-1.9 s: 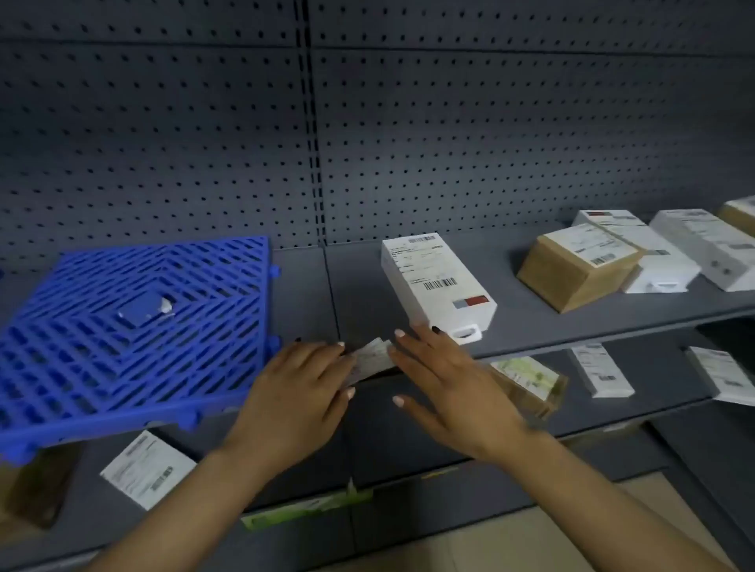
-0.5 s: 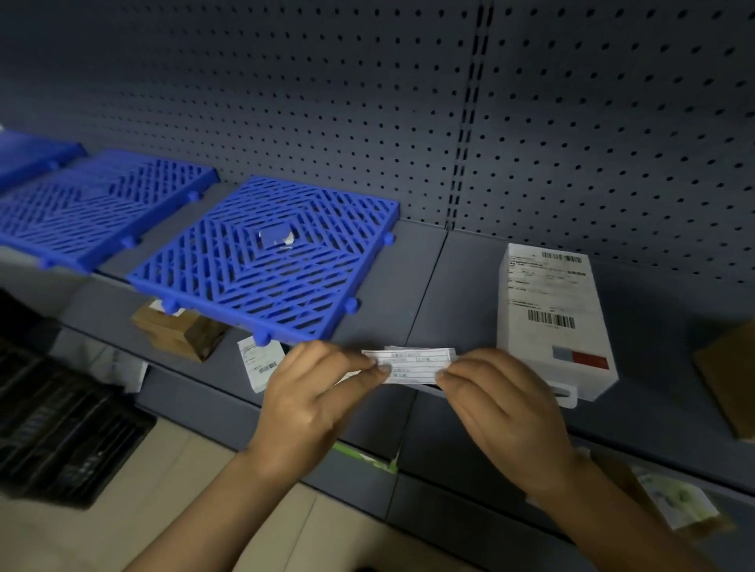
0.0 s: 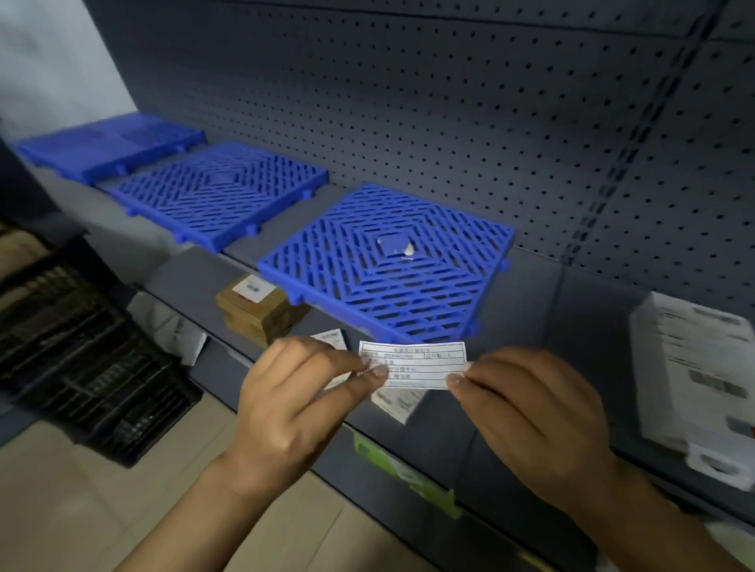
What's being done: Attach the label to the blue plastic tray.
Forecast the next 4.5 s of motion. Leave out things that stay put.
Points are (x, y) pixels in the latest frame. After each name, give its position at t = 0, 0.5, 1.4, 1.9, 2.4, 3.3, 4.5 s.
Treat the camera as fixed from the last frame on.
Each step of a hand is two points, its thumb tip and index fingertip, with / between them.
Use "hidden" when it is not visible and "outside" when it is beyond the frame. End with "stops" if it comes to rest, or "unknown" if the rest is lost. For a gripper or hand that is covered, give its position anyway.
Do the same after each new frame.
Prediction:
white paper label: (413, 364) (68, 313) (28, 176) (20, 144) (37, 143) (22, 133) hidden
left hand: (358, 364)/(372, 352) (32, 328)/(42, 315) (5, 195)/(13, 184) (11, 158)/(20, 151) (39, 158)/(49, 153) (30, 146)/(44, 140) (216, 292)/(256, 275)
right hand: (458, 380)/(459, 370) (111, 320)/(115, 308) (56, 181)/(64, 185) (37, 152)/(44, 156) (48, 154)/(54, 155) (51, 154)/(60, 151) (215, 321)/(236, 317)

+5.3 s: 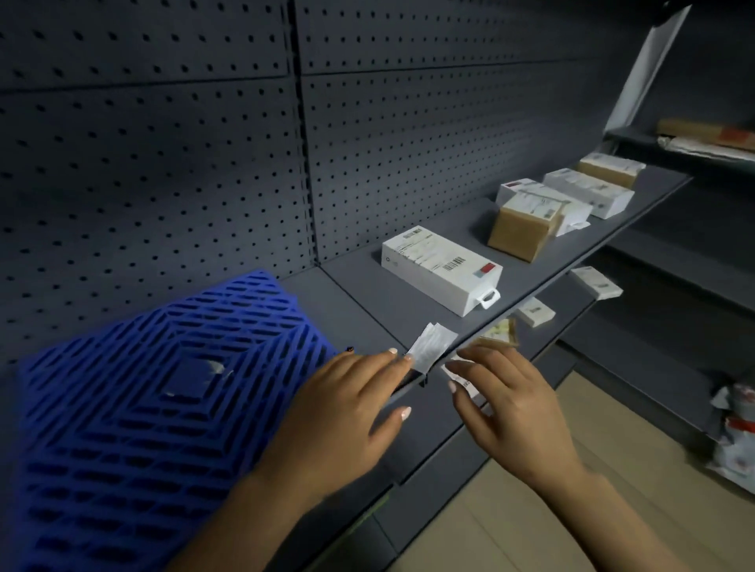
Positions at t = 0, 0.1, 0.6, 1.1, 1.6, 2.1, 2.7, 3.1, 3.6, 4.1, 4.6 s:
white paper label: (431, 347) (431, 347) (431, 341) (429, 353) (385, 371) outside outside outside outside outside outside
left hand: (405, 406)/(406, 358) (415, 393)/(413, 352) (440, 368)/(432, 365) (425, 363)/(422, 360) (371, 395)/(367, 377) outside unknown
right hand: (456, 379)/(451, 364) (462, 363)/(454, 351) (463, 349)/(449, 342) (454, 343)/(443, 337) (424, 358)/(424, 359) outside outside outside outside outside outside

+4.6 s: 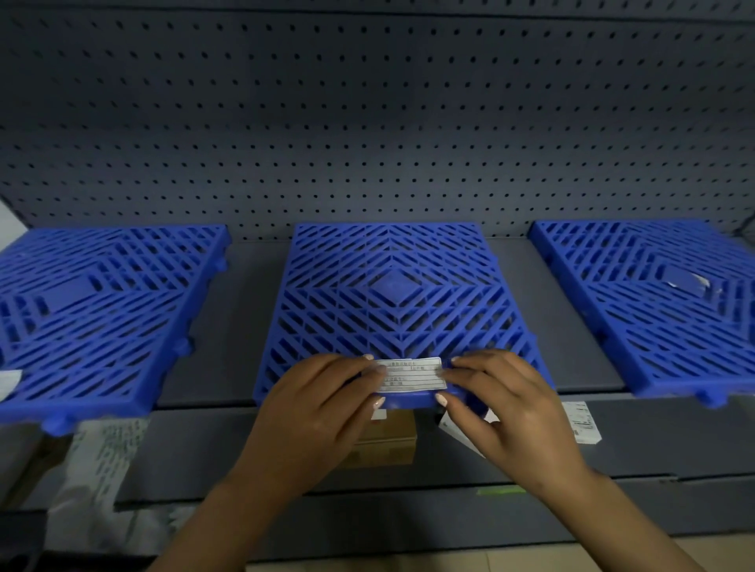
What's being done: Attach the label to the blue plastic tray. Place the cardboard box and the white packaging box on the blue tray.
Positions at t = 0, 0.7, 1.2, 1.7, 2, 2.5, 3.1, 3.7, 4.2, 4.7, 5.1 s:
left hand: (375, 392)/(376, 365) (728, 362)/(718, 327) outside outside outside outside outside/(748, 375) outside/(740, 360) outside outside outside
right hand: (444, 391)/(445, 371) outside outside outside outside outside outside outside outside outside outside

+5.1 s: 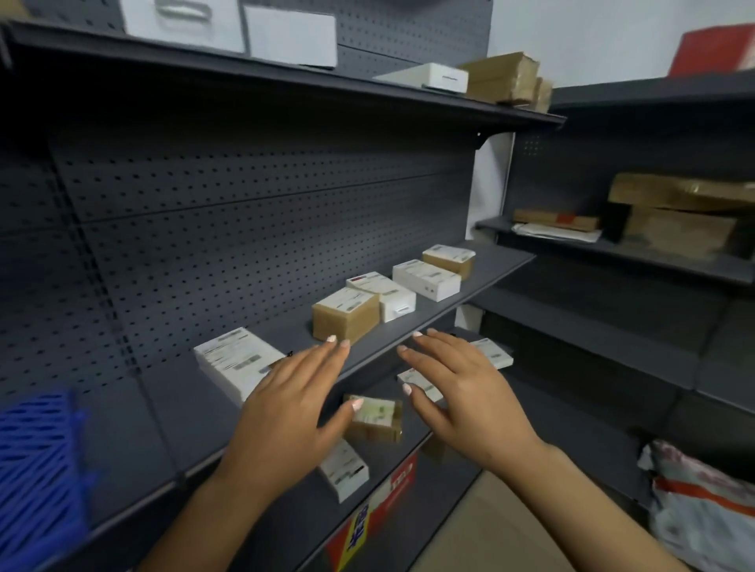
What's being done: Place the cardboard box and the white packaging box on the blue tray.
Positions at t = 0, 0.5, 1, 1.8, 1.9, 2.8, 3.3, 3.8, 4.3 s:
brown cardboard box with shipping label: (346, 315) (346, 315) (350, 313) (402, 265) (404, 268) (411, 258) (375, 330) outside hidden
brown cardboard box with white top: (448, 261) (448, 261) (448, 261) (441, 262) (439, 264) (446, 247) (409, 292) (323, 540) outside
left hand: (355, 398)/(344, 344) (390, 331)/(369, 303) (376, 315)/(357, 285) (431, 266)/(412, 253) (433, 268)/(414, 256) (439, 265)/(419, 249) (422, 334)/(383, 318) outside unknown
right hand: (411, 384)/(406, 351) (454, 328)/(444, 305) (426, 301)/(419, 286) (458, 259)/(451, 251) (457, 258)/(445, 247) (463, 254)/(451, 239) (445, 310)/(420, 275) outside/(325, 551) outside

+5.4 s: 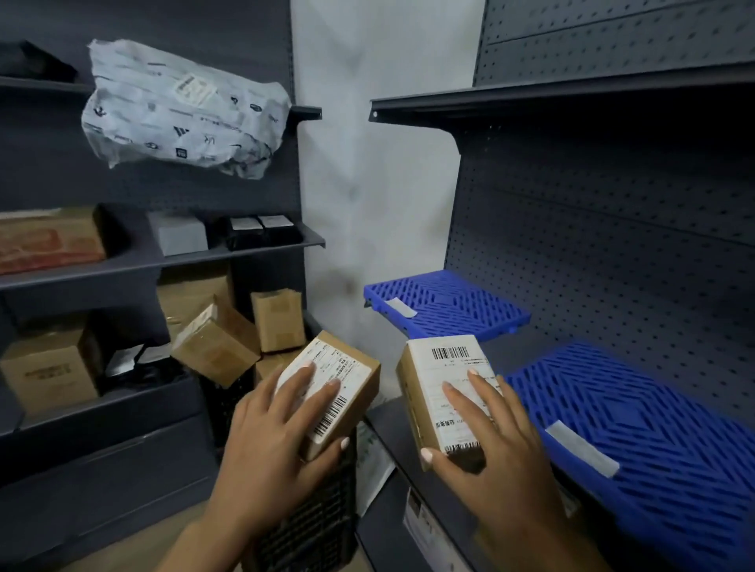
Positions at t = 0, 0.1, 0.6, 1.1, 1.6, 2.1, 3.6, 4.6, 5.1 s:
brown cardboard box with shipping label: (329, 392) (338, 356) (380, 267) (422, 260) (425, 265) (416, 272) stops
brown cardboard box with white top: (449, 397) (447, 365) (457, 290) (466, 284) (465, 290) (475, 301) stops
left hand: (344, 442)/(334, 383) (350, 397)/(343, 347) (384, 284)/(382, 260) (417, 270)/(422, 258) (420, 276)/(427, 265) (450, 277)/(467, 259) unknown
right hand: (426, 453)/(444, 382) (422, 406)/(443, 348) (427, 302)/(455, 274) (432, 279)/(466, 269) (432, 283)/(463, 274) (456, 300)/(492, 286) unknown

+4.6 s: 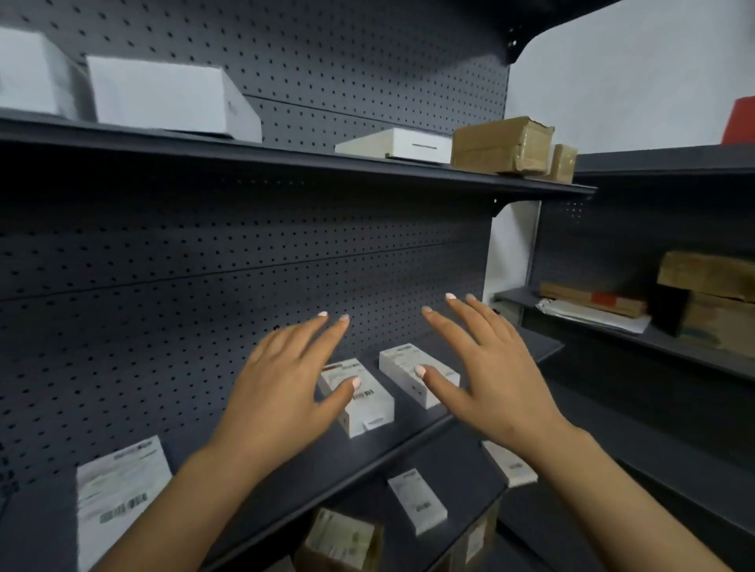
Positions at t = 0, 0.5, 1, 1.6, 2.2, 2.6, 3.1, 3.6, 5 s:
white packaging box with hang tab: (41, 76) (41, 76) (41, 76) (41, 76) (24, 82) (50, 52) outside hidden outside
white packaging box: (172, 100) (172, 100) (172, 100) (172, 100) (169, 108) (216, 101) (255, 170) (120, 474) outside
left hand: (355, 380)/(342, 319) (370, 269)/(342, 212) (394, 263)/(333, 191) (181, 151)/(105, 37) (85, 99)/outside (147, 122)/(46, 5) (138, 279)/(17, 154) unknown
right hand: (423, 365)/(427, 310) (407, 258)/(398, 205) (437, 246)/(405, 185) (292, 160)/(278, 67) (159, 102)/(171, 36) (183, 92)/(219, 46) (269, 267)/(263, 159) outside/(132, 502) outside

